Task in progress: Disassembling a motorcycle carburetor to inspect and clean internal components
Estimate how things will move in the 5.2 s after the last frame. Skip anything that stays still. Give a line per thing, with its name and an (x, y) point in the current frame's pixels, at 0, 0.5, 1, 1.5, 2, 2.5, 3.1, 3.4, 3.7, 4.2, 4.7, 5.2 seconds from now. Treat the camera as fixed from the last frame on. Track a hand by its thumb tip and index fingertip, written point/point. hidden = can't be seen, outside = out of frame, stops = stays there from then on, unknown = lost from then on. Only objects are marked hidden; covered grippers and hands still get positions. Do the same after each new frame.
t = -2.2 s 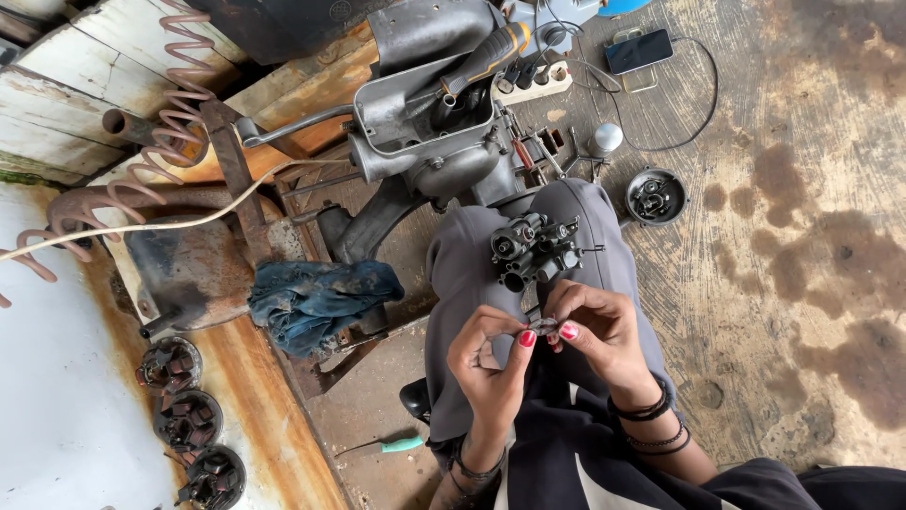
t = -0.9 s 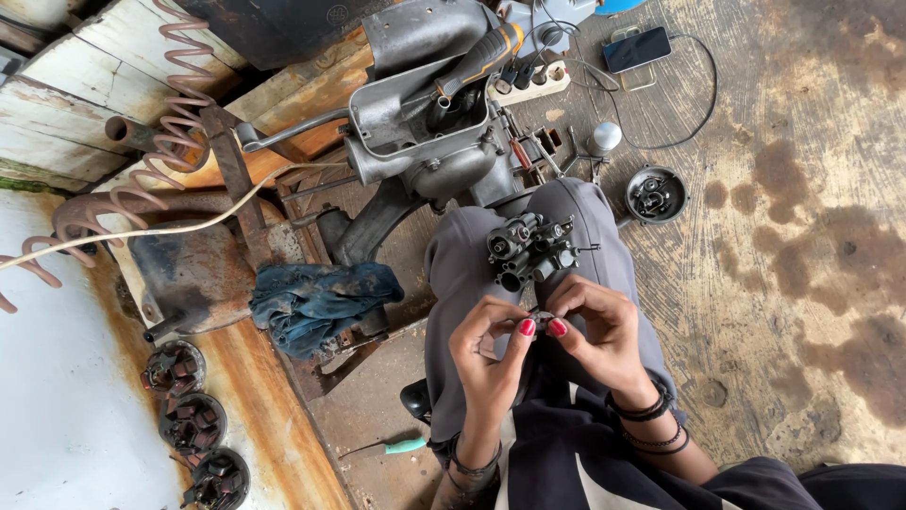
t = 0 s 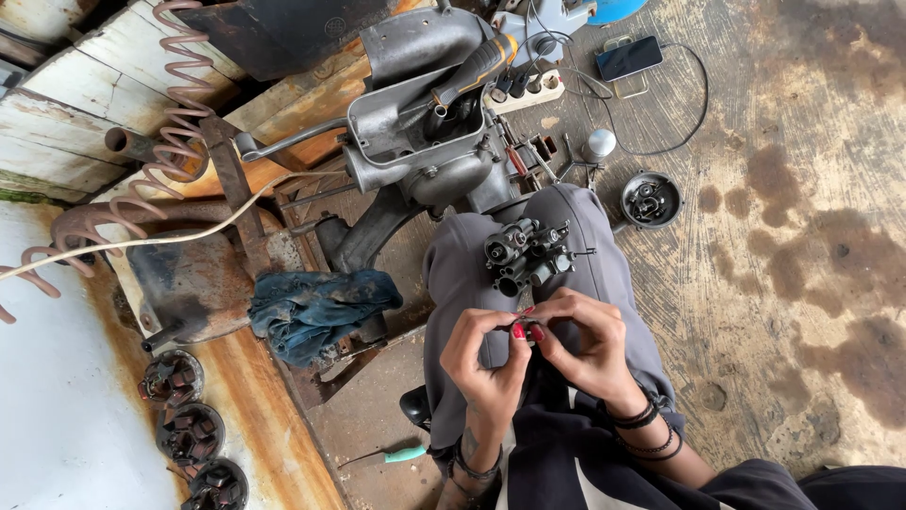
small dark sealing ring: (528, 326) (543, 329) (540, 319) (536, 317) (535, 325) (534, 330) (533, 333) (532, 324) (555, 293) (555, 283) (566, 274) (566, 252)
left hand: (515, 321)/(515, 321) (537, 329)/(535, 328) (544, 324)/(530, 307) (527, 316)/(526, 313) (533, 332)/(519, 314) (532, 334)/(510, 300) (531, 335)/(508, 298) (523, 322)/(496, 290) (531, 320)/(501, 277) (528, 288)/(497, 228) (541, 282)/(504, 214) (545, 276)/(514, 229)
right hand: (533, 323)/(531, 319) (553, 330)/(551, 334) (544, 318)/(547, 314) (544, 319)/(544, 319) (545, 326)/(547, 323) (543, 330)/(546, 327) (541, 333)/(546, 331) (538, 324)/(545, 325) (561, 295)/(564, 294) (558, 285)/(564, 285) (575, 270)/(577, 274) (573, 250)/(576, 241)

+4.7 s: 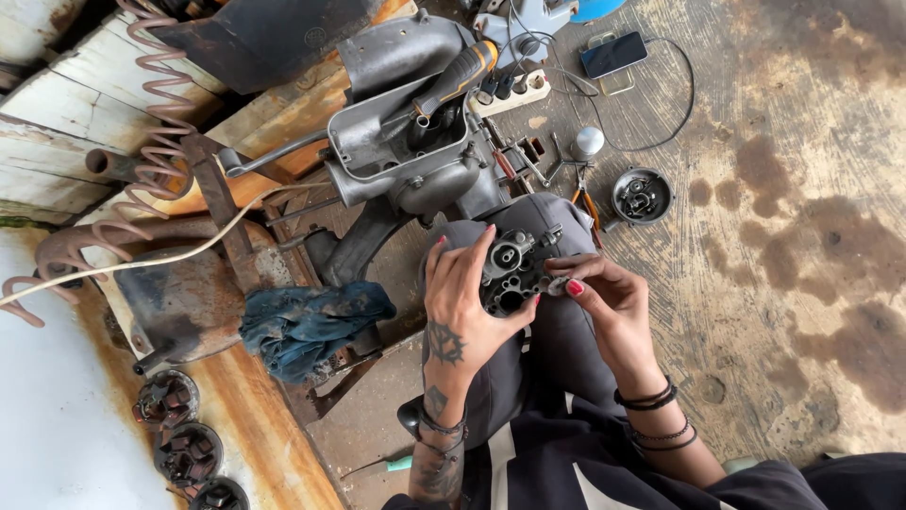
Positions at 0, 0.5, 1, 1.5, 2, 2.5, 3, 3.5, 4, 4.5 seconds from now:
grey metal carburetor body: (520, 271) (519, 274) (510, 279) (504, 280) (504, 281) (505, 280) (506, 280) (510, 279) stops
small dark sealing ring: (558, 285) (557, 262) (510, 246) (503, 248) (502, 250) (496, 250) (498, 249) (503, 248) (504, 249) (508, 255)
left hand: (533, 294)/(491, 229) (536, 288)/(503, 242) (537, 288)/(493, 237) (534, 287)/(491, 236) (535, 287)/(491, 239) (532, 288)/(482, 238) (534, 287)/(497, 253) (534, 285)/(501, 254) (537, 288)/(505, 258) (541, 293)/(504, 263)
right hand: (566, 280)/(569, 284) (563, 260)/(566, 251) (518, 238)/(514, 232) (511, 239)/(507, 234) (503, 253)/(499, 240) (499, 257)/(501, 243) (516, 261)/(505, 245) (512, 250)/(508, 230) (514, 265)/(514, 255) (524, 261)/(526, 245)

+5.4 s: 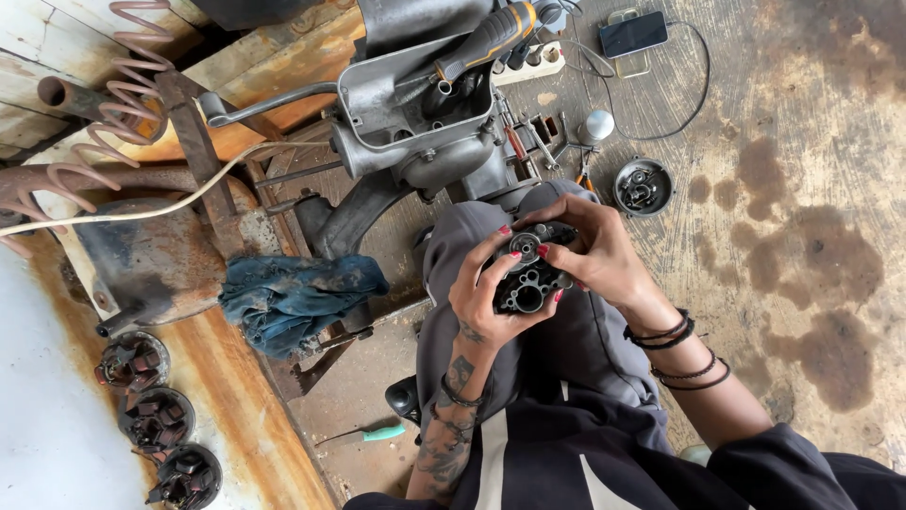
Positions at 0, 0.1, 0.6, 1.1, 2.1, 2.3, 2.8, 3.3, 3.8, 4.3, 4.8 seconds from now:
right hand: (539, 248)/(532, 220) (539, 248)/(532, 219) (535, 255)/(531, 221) (540, 243)/(532, 219) (533, 237)/(526, 227) (536, 237)/(526, 232) (541, 244)/(525, 236) (542, 245)/(527, 237) (535, 230)/(528, 239) (532, 253)/(527, 237) (524, 259)/(530, 236)

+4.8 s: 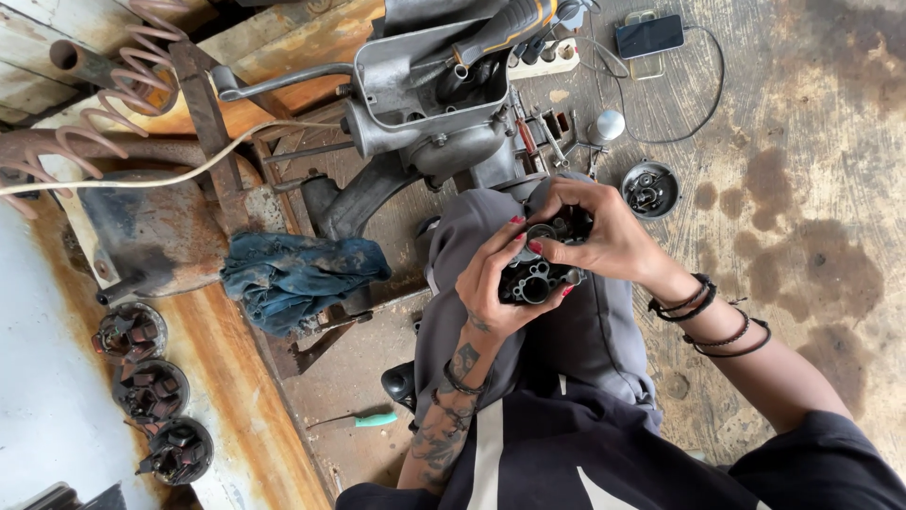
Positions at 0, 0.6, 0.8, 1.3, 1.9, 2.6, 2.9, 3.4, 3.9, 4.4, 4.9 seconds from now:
grey metal carburetor body: (542, 265) (537, 265) (538, 263) (539, 259) (545, 258) (553, 244) (555, 238) (548, 243) (543, 246) stops
small dark sealing ring: (541, 237) (539, 240) (540, 237) (539, 230) (545, 234) (554, 223) (559, 217) (553, 221) stops
left hand: (566, 282)/(524, 238) (565, 283)/(524, 235) (565, 283)/(524, 234) (565, 276)/(525, 230) (569, 272)/(530, 228) (571, 266)/(540, 209) (571, 262)/(550, 201) (568, 265)/(543, 204) (564, 268)/(541, 204) stops
right hand: (530, 248)/(537, 226) (541, 262)/(535, 228) (545, 257)/(536, 228) (538, 247)/(533, 209) (540, 253)/(541, 221) (549, 237)/(556, 208) (553, 232)/(559, 204) (546, 240)/(546, 208) (547, 243)/(545, 214) (553, 238)/(541, 210) (551, 218)/(540, 214)

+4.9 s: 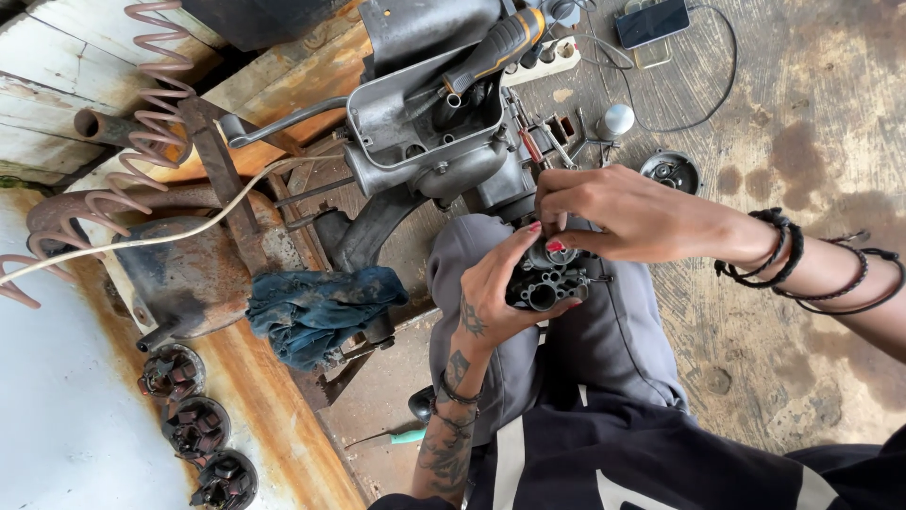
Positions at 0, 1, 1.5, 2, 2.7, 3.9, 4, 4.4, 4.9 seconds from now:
grey metal carburetor body: (549, 275) (562, 268) (565, 273) (551, 250) (548, 238) stops
small dark sealing ring: (559, 249) (557, 252) (552, 259) (540, 243) (530, 240) stops
left hand: (578, 295)/(541, 231) (544, 249)/(546, 226) (534, 255)/(539, 218) (532, 246)/(526, 179) (523, 242)/(532, 190) (526, 256)/(533, 191) (526, 257)/(534, 192) (518, 245)/(532, 191) (518, 241)/(537, 193)
right hand: (557, 241)/(547, 237) (564, 244)/(556, 239) (566, 250)/(544, 240) (560, 224)/(540, 220) (546, 239)/(528, 197) (538, 254)/(527, 200) (538, 254)/(530, 198) (535, 250)/(532, 200) (538, 244)/(535, 203)

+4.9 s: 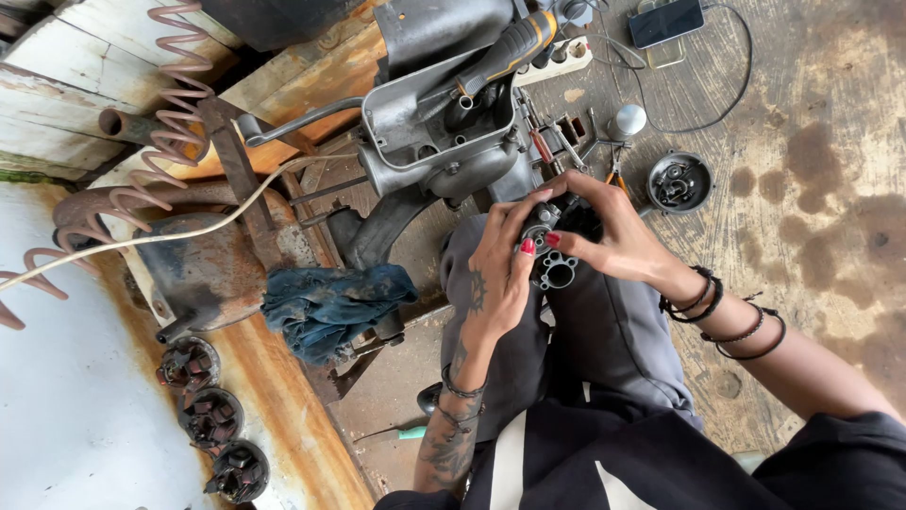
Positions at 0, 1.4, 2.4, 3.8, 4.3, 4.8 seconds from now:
grey metal carburetor body: (553, 241) (549, 235) (556, 239) (534, 241) (532, 253) (530, 255)
left hand: (527, 239)/(546, 192) (522, 228)/(541, 189) (533, 231)/(540, 184) (549, 292)/(508, 247) (542, 297)/(508, 260) (538, 292)/(509, 257)
right hand: (546, 242)/(544, 202) (542, 232)/(533, 202) (548, 249)/(536, 201) (544, 285)/(545, 264) (542, 300)/(542, 291) (538, 304)/(535, 294)

